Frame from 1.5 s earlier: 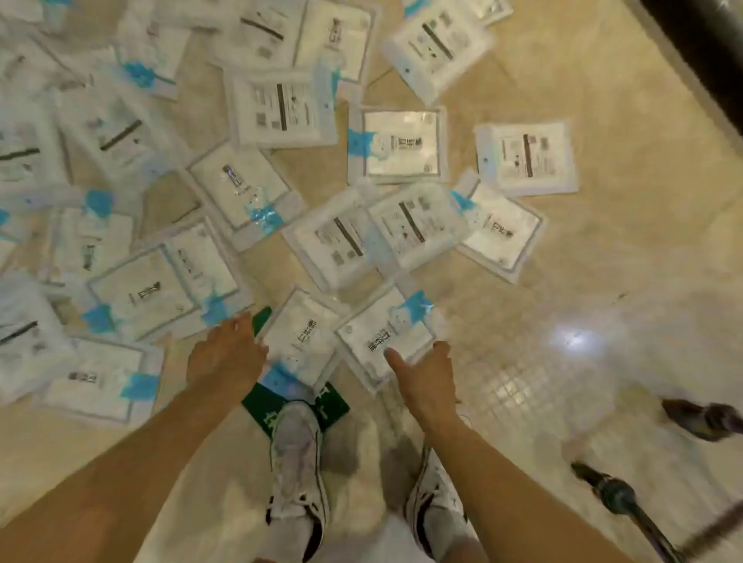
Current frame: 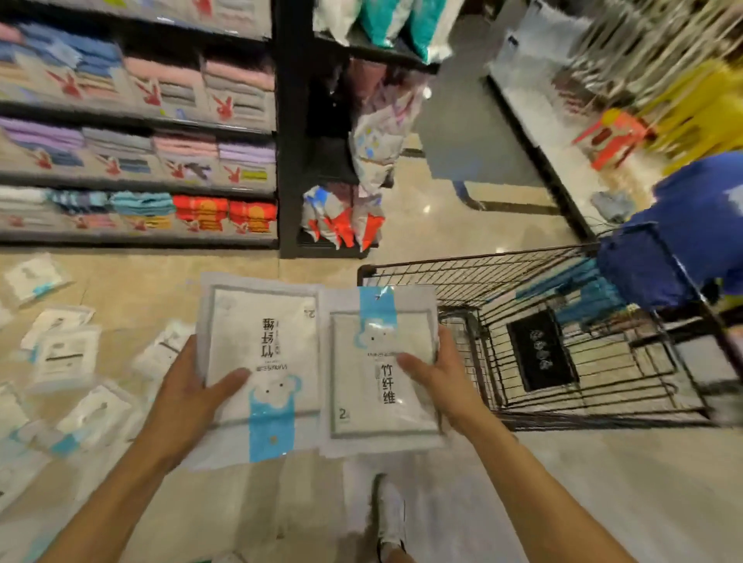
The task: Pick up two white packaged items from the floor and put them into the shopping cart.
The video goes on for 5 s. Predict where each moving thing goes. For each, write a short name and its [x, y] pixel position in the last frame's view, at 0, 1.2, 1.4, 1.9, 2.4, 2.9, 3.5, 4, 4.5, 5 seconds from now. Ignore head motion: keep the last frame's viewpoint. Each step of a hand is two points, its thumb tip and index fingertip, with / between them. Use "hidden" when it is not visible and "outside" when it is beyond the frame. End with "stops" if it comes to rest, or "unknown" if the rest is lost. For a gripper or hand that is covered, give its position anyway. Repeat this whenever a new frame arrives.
white packaged cloth with blue tab: [260, 369] [416, 387] [419, 387] [417, 384] [421, 380] [421, 380] hidden hidden hidden hidden
white packaged cloth with blue tab: [383, 369] [472, 384] [471, 385] [466, 387] [461, 381] stops
left hand: [247, 370]/[232, 339] [414, 389]/[397, 384] [415, 389]/[399, 384] [412, 386]/[391, 388] [399, 317]/[384, 293] [55, 210]/outside outside [49, 431]/[18, 418] [135, 451]/[113, 446] [117, 443]/[114, 431]
right hand: [400, 358]/[419, 331] [480, 382]/[490, 377] [478, 385]/[489, 378] [471, 385]/[483, 382] [459, 322]/[468, 314] [183, 178]/[201, 118] outside [126, 367]/[132, 339] [184, 396]/[187, 379] [188, 391]/[189, 379]

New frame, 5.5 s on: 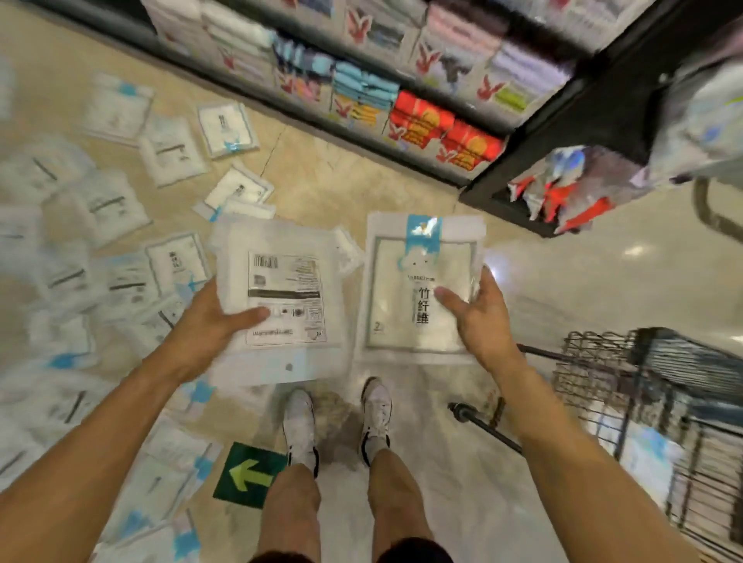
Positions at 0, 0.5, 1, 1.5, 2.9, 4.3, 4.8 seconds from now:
white packaged cloth with blue tab: [282, 300] [715, 460] outside [682, 450] [607, 450] hidden hidden
white packaged cloth with blue tab: [420, 288] outside outside outside [650, 478] hidden hidden
left hand: [269, 316]/[266, 276] [718, 440]/[739, 392] outside [692, 457]/[683, 421] [616, 457]/[582, 426] outside outside
right hand: [437, 292]/[451, 270] outside outside outside [680, 495]/[699, 503] outside [300, 452]/[308, 333]

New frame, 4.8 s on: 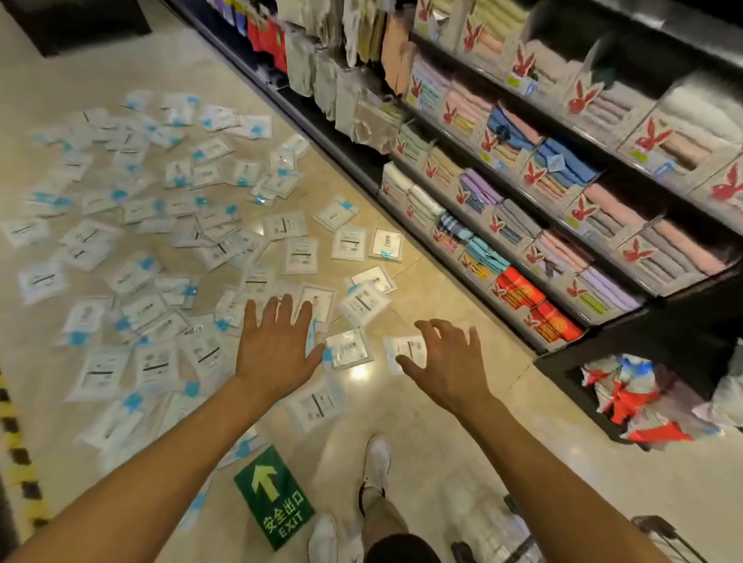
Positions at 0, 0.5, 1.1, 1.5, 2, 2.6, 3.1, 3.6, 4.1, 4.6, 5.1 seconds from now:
white packaged cloth with blue tab: [316, 404] [316, 404] [316, 404] [328, 382] [363, 301] [642, 395] outside outside outside outside outside
white packaged cloth with blue tab: [405, 352] [405, 352] [405, 352] [393, 366] [436, 317] outside hidden outside outside outside outside
left hand: [321, 348]/[299, 316] [316, 366]/[309, 340] [311, 403]/[310, 383] [326, 386]/[325, 366] [357, 296]/[358, 280] [639, 375]/[669, 357] outside outside outside outside outside
right hand: [398, 357]/[418, 325] [390, 339]/[395, 320] [408, 353]/[406, 335] [395, 364]/[398, 352] [450, 317]/[459, 305] outside unknown

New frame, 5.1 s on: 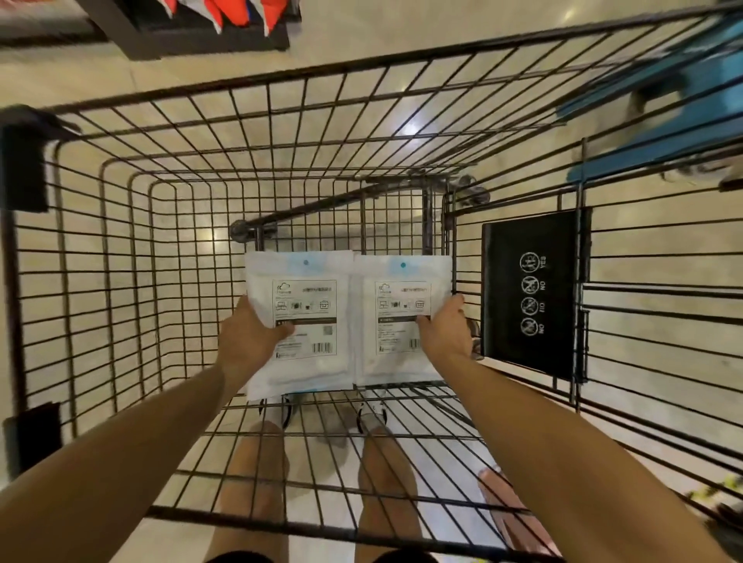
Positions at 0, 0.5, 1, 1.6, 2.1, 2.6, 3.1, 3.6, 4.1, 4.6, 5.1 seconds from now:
white packaged cloth with blue tab: [301, 323] [290, 339] [290, 339] hidden hidden hidden hidden hidden hidden hidden hidden
white packaged cloth with blue tab: [402, 318] [400, 373] [400, 373] hidden hidden hidden hidden hidden hidden hidden hidden
left hand: [294, 330]/[261, 307] [270, 246]/[241, 163] unknown
right hand: [417, 319]/[444, 306] [394, 259]/[422, 208] unknown

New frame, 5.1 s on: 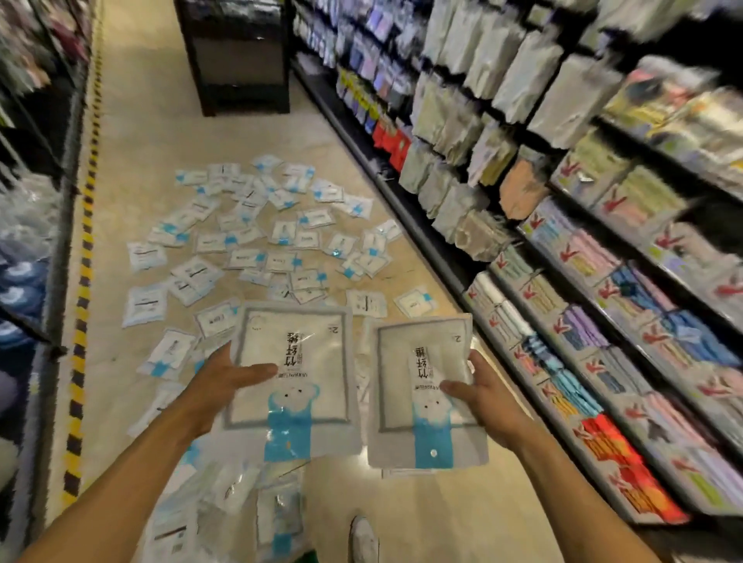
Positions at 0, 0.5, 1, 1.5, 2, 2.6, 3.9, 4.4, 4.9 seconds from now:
white packaged cloth with blue tab: [288, 381] [524, 558] hidden hidden outside outside outside outside hidden
white packaged cloth with blue tab: [425, 390] outside hidden hidden hidden outside hidden hidden hidden
left hand: [284, 376]/[273, 349] outside/[514, 478] unknown
right hand: [443, 390]/[447, 358] outside unknown

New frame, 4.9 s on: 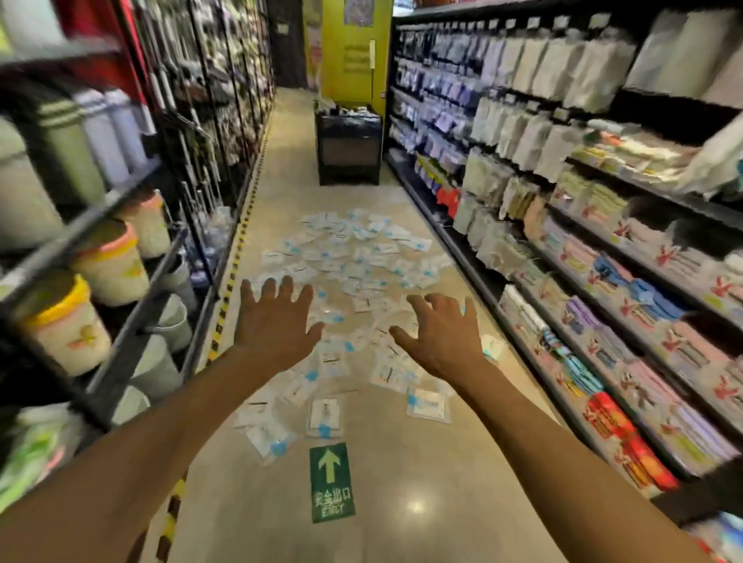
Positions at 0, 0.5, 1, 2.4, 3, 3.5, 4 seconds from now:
white packaged cloth with blue tab: [269, 438] [269, 438] [269, 438] [263, 433] [268, 288] [325, 228] [442, 309]
white packaged cloth with blue tab: [325, 417] [325, 417] [325, 417] [317, 402] [332, 295] [388, 250] [494, 408]
left hand: [324, 320]/[306, 280] [243, 295]/[231, 273] [257, 310]/[247, 299] [257, 427]/[253, 424] [266, 275]/[262, 283] [320, 213]/[324, 212] [436, 284]/[446, 280]
right hand: [390, 327]/[409, 299] [294, 290]/[309, 273] [296, 305]/[305, 297] [324, 400]/[328, 396] [338, 289]/[345, 284] [398, 248]/[412, 239] [510, 419]/[547, 422]

